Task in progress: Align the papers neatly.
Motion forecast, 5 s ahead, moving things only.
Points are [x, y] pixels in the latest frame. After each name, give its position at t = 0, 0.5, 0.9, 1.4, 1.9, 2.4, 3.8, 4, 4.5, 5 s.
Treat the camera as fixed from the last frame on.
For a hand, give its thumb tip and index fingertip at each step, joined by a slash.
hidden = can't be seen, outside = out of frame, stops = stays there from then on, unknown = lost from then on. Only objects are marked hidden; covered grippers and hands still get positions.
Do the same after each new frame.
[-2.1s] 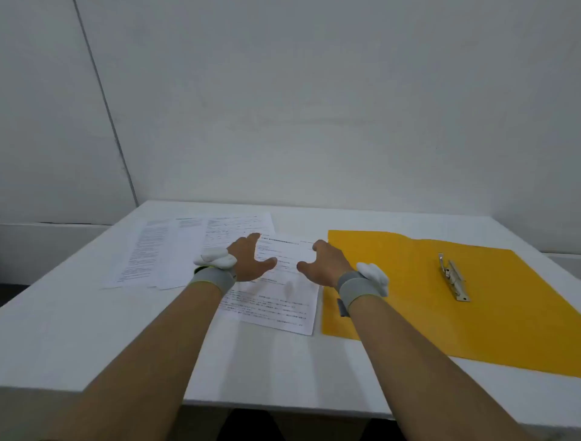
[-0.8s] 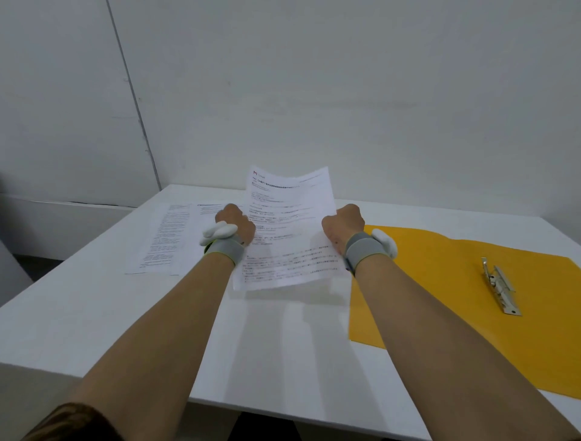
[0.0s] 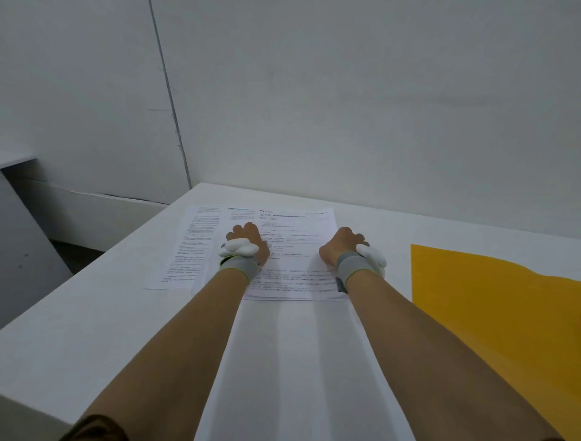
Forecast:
stack of printed white papers: [294, 255] [301, 254] [293, 241] [260, 234] [263, 252] [260, 249] [231, 246] [235, 225] [280, 196] [291, 190]
left hand: [263, 238]/[253, 238] [263, 241]/[260, 231] [256, 218]/[260, 213] [220, 216]/[222, 212] [224, 237]/[222, 235] [222, 224]/[224, 221] [193, 226]/[191, 224] [196, 205]/[189, 195] [237, 166]/[217, 157] [240, 154]/[227, 153]
right hand: [328, 249]/[336, 246] [328, 248]/[336, 244] [330, 230]/[335, 222] [296, 227]/[301, 220] [295, 240]/[296, 242] [296, 231]/[297, 229] [267, 234]/[268, 230] [275, 217]/[273, 209] [321, 187]/[325, 183] [342, 175]/[338, 168]

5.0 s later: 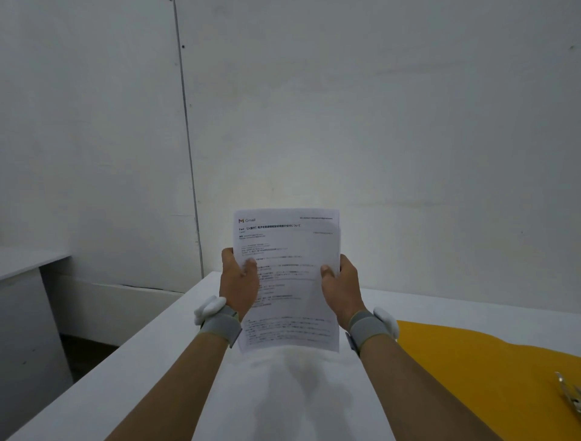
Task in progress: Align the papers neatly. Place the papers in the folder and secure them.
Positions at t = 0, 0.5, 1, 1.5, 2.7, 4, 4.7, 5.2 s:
stack of printed white papers: [288, 278] [290, 287] [297, 286] [364, 246] outside outside outside outside
left hand: [252, 255]/[243, 254] [254, 263]/[247, 265] [263, 270]/[257, 271] [316, 228]/[303, 222] outside/[537, 205] outside/[571, 353] [571, 391]/[559, 364] [560, 379]/[546, 355]
right hand: [324, 265]/[321, 261] [326, 272]/[322, 266] [330, 275]/[327, 273] [392, 233]/[397, 227] outside outside outside outside

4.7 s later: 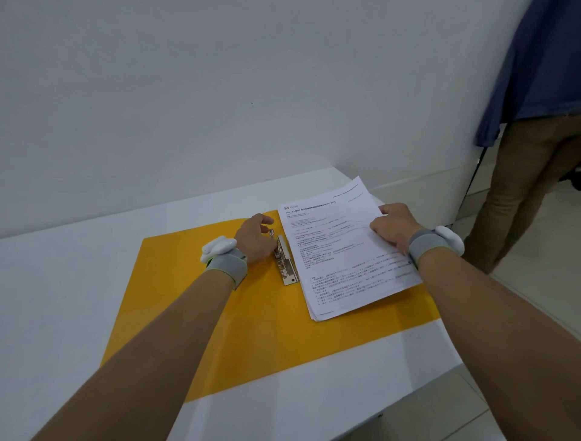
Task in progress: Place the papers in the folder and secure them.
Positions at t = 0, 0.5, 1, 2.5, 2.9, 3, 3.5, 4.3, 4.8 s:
stack of printed white papers: [344, 249] [334, 256] [332, 257] stops
left hand: [274, 242]/[271, 222] [267, 237]/[262, 219] [218, 259]/[200, 245] [211, 265]/[195, 247] stops
right hand: [379, 225]/[374, 222] [365, 228]/[360, 226] [356, 229]/[358, 222] [267, 227]/[267, 231] [256, 236]/[273, 252] [260, 240]/[275, 256] [277, 248]/[304, 241] [281, 270]/[303, 249] [275, 272]/[301, 249]

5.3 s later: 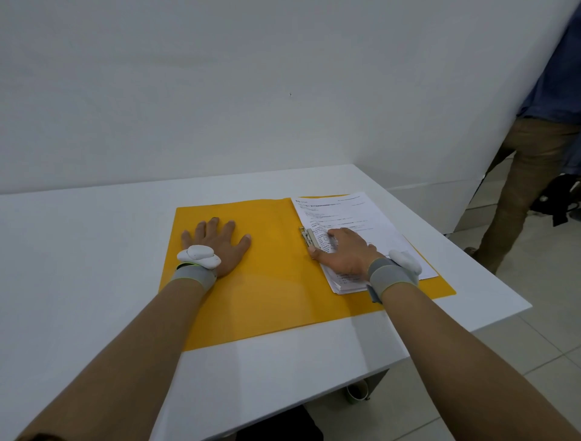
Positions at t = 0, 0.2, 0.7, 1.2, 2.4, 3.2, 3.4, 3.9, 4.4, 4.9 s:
stack of printed white papers: [359, 238] [359, 238] [359, 238] [359, 238] [354, 239] [220, 269] [208, 269] [213, 268] stops
yellow folder with metal clip: [291, 258] [291, 258] [291, 258] [291, 258] [286, 262] [131, 297] [111, 303] [112, 300] [114, 298] [138, 289]
left hand: [247, 236]/[231, 221] [247, 237]/[231, 222] [248, 236]/[231, 221] [248, 237]/[231, 220] [257, 255]/[232, 227] [79, 295]/[54, 276] [58, 302]/[34, 287] [32, 309]/outside [36, 306]/outside [79, 229]/[87, 238]
right hand: [307, 247]/[328, 231] [309, 244]/[329, 231] [317, 242]/[333, 228] [312, 244]/[331, 231] [289, 247]/[307, 232] [123, 302]/[168, 267] [110, 303]/[155, 267] [132, 293]/[168, 262] [136, 315]/[174, 271] [147, 298]/[175, 266]

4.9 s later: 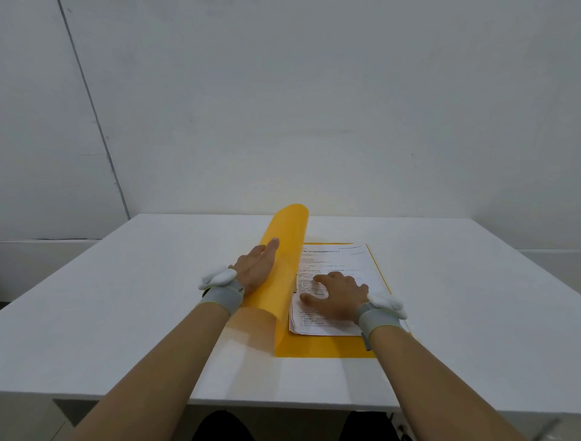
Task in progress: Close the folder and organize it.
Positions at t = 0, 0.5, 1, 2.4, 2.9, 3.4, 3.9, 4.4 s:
yellow folder with metal clip: [295, 286] [317, 288] [333, 289] [328, 298] [332, 274] [323, 214] [323, 208] [379, 217]
left hand: [281, 237]/[268, 246] [300, 234]/[297, 215] [346, 220]/[341, 232] [301, 284]/[295, 268] [296, 238]/[286, 228] [286, 226]/[264, 222] [288, 241]/[271, 237] [335, 230]/[321, 208]
right hand: [300, 295]/[314, 278] [335, 229]/[330, 222] [354, 201]/[353, 230] [336, 304]/[374, 276] [356, 258]/[381, 265] [365, 234]/[373, 224] [364, 243]/[372, 232] [423, 238]/[432, 228]

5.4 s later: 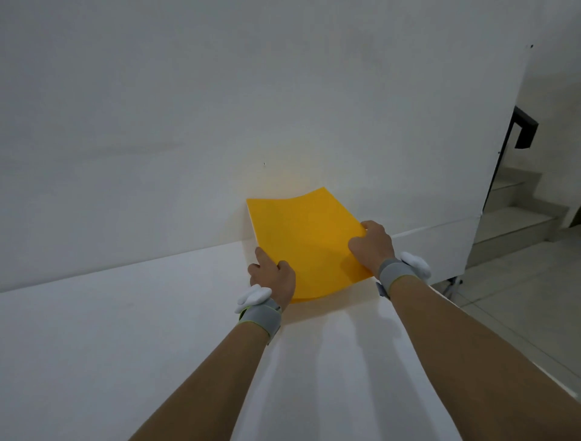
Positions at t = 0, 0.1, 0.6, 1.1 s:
yellow folder with metal clip: [310, 246] [314, 251] [319, 265] [319, 266]
left hand: [276, 260]/[254, 246] [281, 265]/[259, 251] [294, 284]/[271, 272] [305, 278]/[279, 262]
right hand: [356, 241]/[363, 222] [359, 245]/[365, 228] [363, 260]/[370, 250] [356, 257]/[366, 250]

